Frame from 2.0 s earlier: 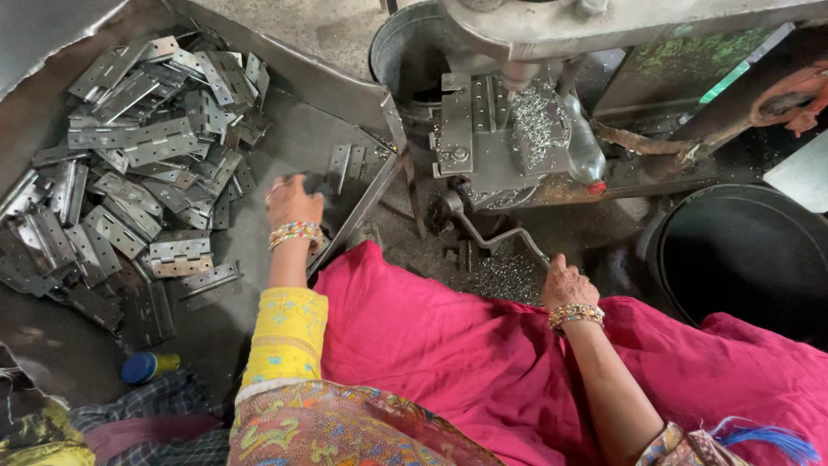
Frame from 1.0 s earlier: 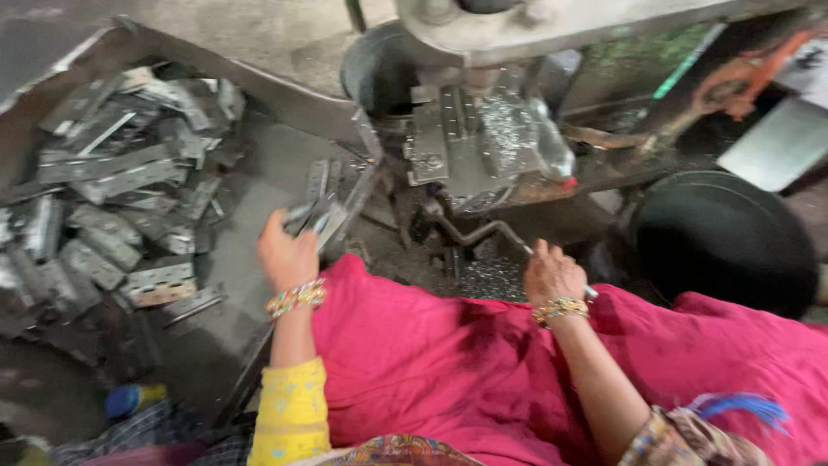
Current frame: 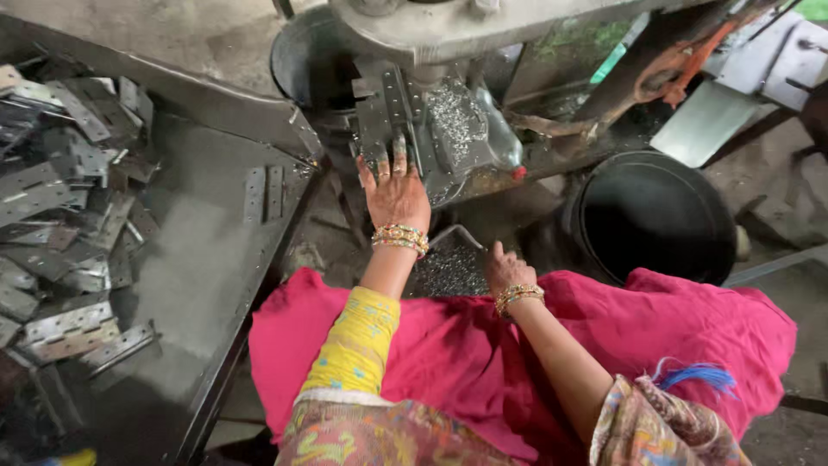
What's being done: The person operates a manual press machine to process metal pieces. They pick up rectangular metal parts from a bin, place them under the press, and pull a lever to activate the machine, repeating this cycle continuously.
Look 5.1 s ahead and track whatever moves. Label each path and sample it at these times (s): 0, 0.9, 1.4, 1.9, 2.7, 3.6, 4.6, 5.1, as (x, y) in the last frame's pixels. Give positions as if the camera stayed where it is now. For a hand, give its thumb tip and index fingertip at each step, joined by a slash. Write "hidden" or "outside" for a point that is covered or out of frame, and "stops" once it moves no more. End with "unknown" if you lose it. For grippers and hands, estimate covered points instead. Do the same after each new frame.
dark steel hinge: (405, 142) (403, 119) (400, 110) (394, 104) (417, 123) (409, 142) (412, 149) (407, 129)
left hand: (415, 183)/(410, 164) (406, 151)/(399, 137) (408, 162)/(405, 150) (402, 151)/(396, 135) (438, 157)/(425, 154) (435, 168)/(403, 152) (418, 180)/(408, 162) (414, 165)/(408, 158)
right hand: (495, 261)/(500, 250) (494, 268)/(500, 246) (491, 252)/(495, 236) (489, 263)/(494, 242) (514, 262)/(513, 255) (512, 255)/(517, 256) (509, 251)/(513, 245) (507, 254)/(513, 249)

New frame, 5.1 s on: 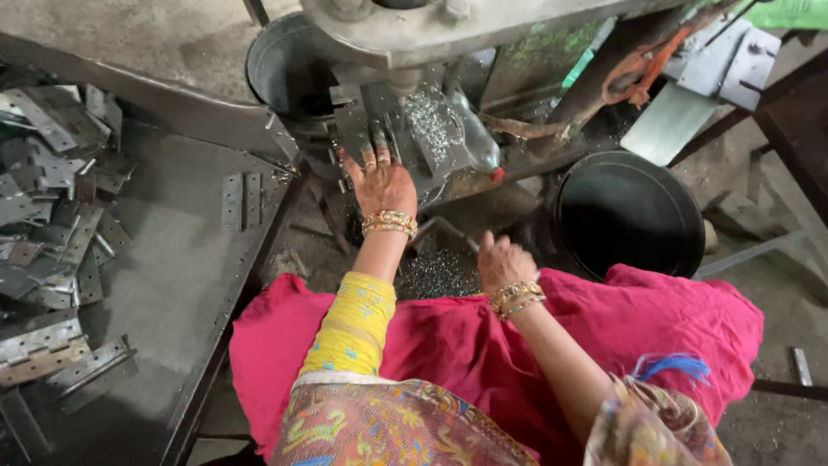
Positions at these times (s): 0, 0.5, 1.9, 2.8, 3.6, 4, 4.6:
bent metal press lever: (442, 221) (443, 228) (443, 230) (440, 235) (445, 224) (445, 238) (446, 222)
dark steel hinge: (388, 133) (385, 121) (384, 129) (384, 129) (377, 108) (382, 110) (377, 92)
grey steel hinge: (242, 201) (242, 201) (245, 193) (323, 207) (388, 149) (389, 157) (383, 138)
left hand: (395, 169)/(390, 162) (394, 150)/(387, 129) (255, 208)/(244, 203) (312, 198)/(305, 196) (404, 174)/(394, 166) (402, 193)/(393, 179) (391, 162)/(386, 152)

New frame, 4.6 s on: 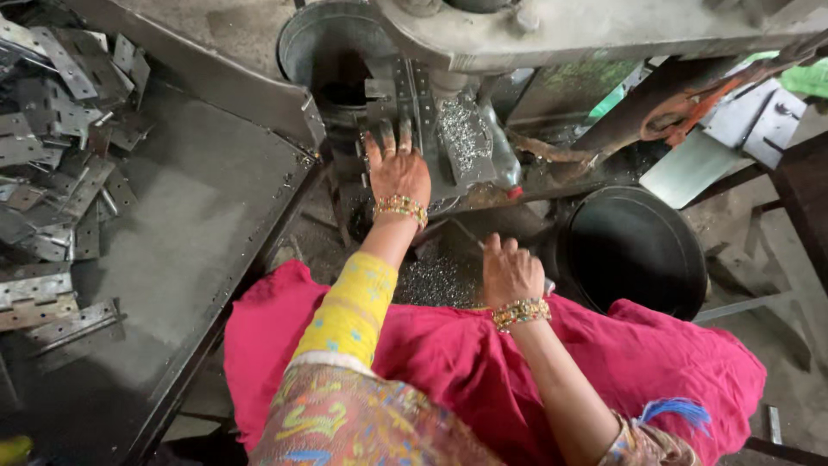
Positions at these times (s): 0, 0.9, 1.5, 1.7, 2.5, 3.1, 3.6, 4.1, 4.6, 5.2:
grey steel hinge: (413, 131) (414, 110) (413, 107) (408, 96) (434, 128) (423, 163) (419, 153) (420, 137) (420, 133) (411, 116)
left hand: (414, 157)/(410, 145) (412, 156)/(411, 140) (413, 149)/(407, 134) (413, 143)/(407, 127) (441, 167)/(439, 155) (436, 192)/(413, 171) (435, 180)/(417, 151) (422, 169)/(413, 150) (418, 175)/(413, 157) (415, 155)/(409, 134)
right hand: (493, 259)/(498, 249) (483, 255)/(490, 242) (482, 257)/(489, 250) (481, 275)/(488, 254) (499, 270)/(499, 266) (492, 263)/(496, 259) (494, 264)/(500, 260) (493, 266)/(497, 256) (492, 257)/(496, 250) (489, 264)/(492, 251)

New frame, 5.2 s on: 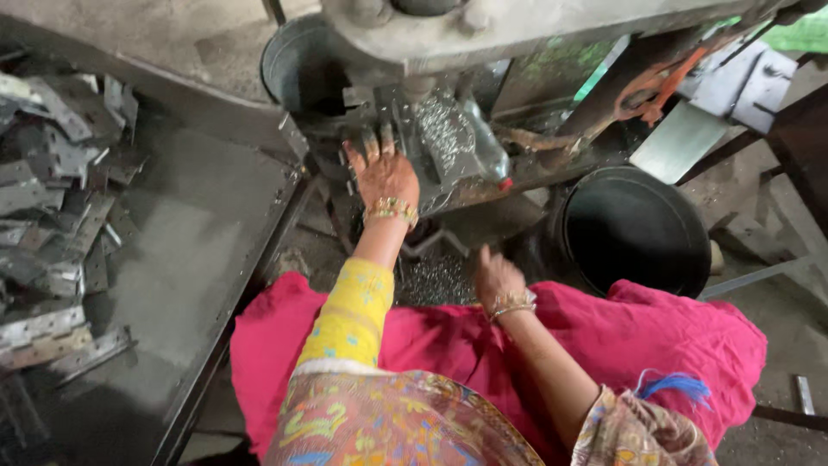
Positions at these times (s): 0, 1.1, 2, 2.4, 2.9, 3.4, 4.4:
shiny steel hinge: (43, 338) (43, 338) (43, 338) (43, 338) (43, 338) (43, 338) (246, 230)
grey steel hinge: (93, 357) (93, 357) (60, 384) (147, 369) hidden hidden hidden
dark steel hinge: hidden hidden outside outside (147, 302) hidden hidden
left hand: (399, 164)/(393, 145) (398, 160)/(393, 143) (114, 350)/(57, 362) (7, 385)/outside (165, 295)/(137, 289) (39, 315)/outside (276, 229)/(258, 211)
right hand: (485, 262)/(488, 250) (469, 264)/(477, 254) (466, 278)/(478, 266) (471, 279)/(486, 265) (476, 275)/(488, 261) (473, 275)/(486, 265) (445, 263)/(461, 242)

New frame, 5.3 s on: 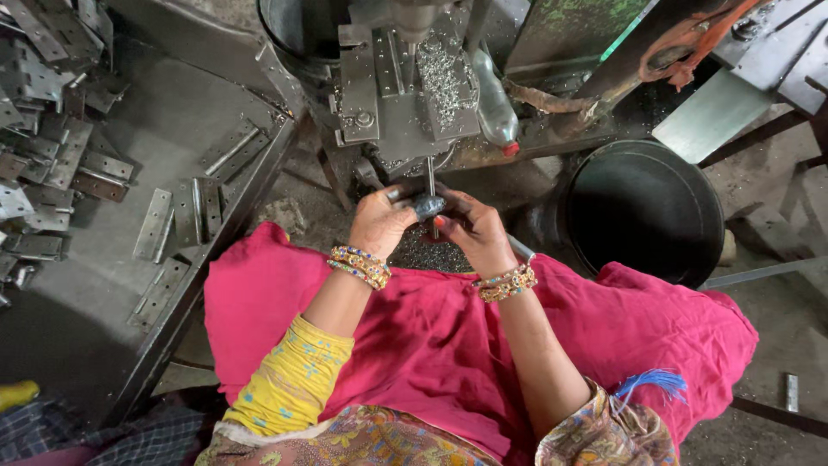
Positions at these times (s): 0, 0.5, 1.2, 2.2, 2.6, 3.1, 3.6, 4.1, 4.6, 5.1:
bent metal press lever: (481, 217) (481, 217) (481, 217) (481, 217) (481, 217) (481, 217) (446, 182) (448, 199) (446, 195) (448, 202)
grey steel hinge: (393, 62) (393, 62) (393, 62) (393, 62) (393, 62) (393, 62) (393, 62) (404, 54) (396, 40) (400, 35)
shiny steel hinge: (431, 197) (439, 194) (432, 195) (342, 202) (363, 193) (381, 185) (383, 97) (362, 74) (344, 63) (352, 51)
left hand: (422, 207)/(428, 187) (437, 207)/(438, 196) (424, 207)/(424, 200) (414, 214)/(418, 210) (412, 208)/(415, 215) (402, 210)/(409, 204) (424, 153)/(400, 130) (422, 133)/(404, 115) (411, 125)/(403, 95) (407, 121)/(404, 99)
right hand: (436, 220)/(435, 193) (435, 225)/(431, 196) (432, 221)/(429, 194) (408, 234)/(403, 214) (420, 227)/(413, 215) (444, 216)/(447, 189) (489, 230)/(499, 216) (492, 237)/(500, 229) (488, 241)/(496, 227) (486, 241)/(491, 231)

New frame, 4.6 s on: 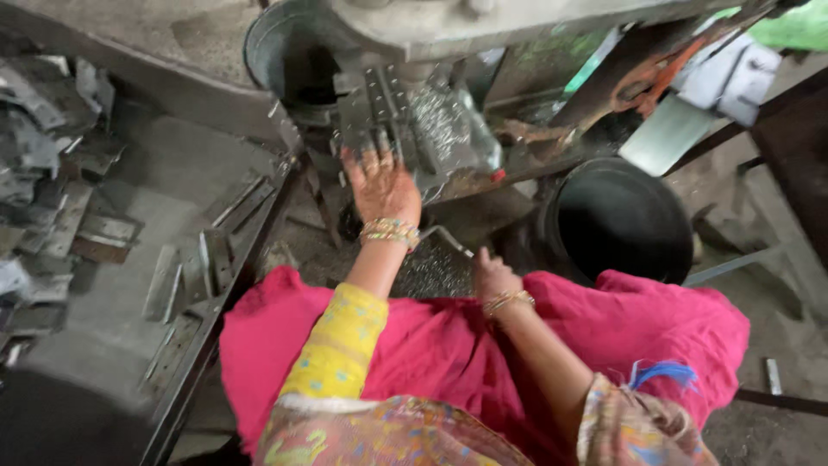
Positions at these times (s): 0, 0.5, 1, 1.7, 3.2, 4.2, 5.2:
shiny steel hinge: (395, 140) (395, 134) (393, 118) (394, 131) (393, 139) (394, 112) (403, 110)
left hand: (406, 169)/(396, 142) (402, 165)/(396, 145) (401, 161)/(397, 134) (406, 175)/(398, 156) (401, 171)/(393, 161) (405, 150)/(395, 132) (247, 214)/(216, 200)

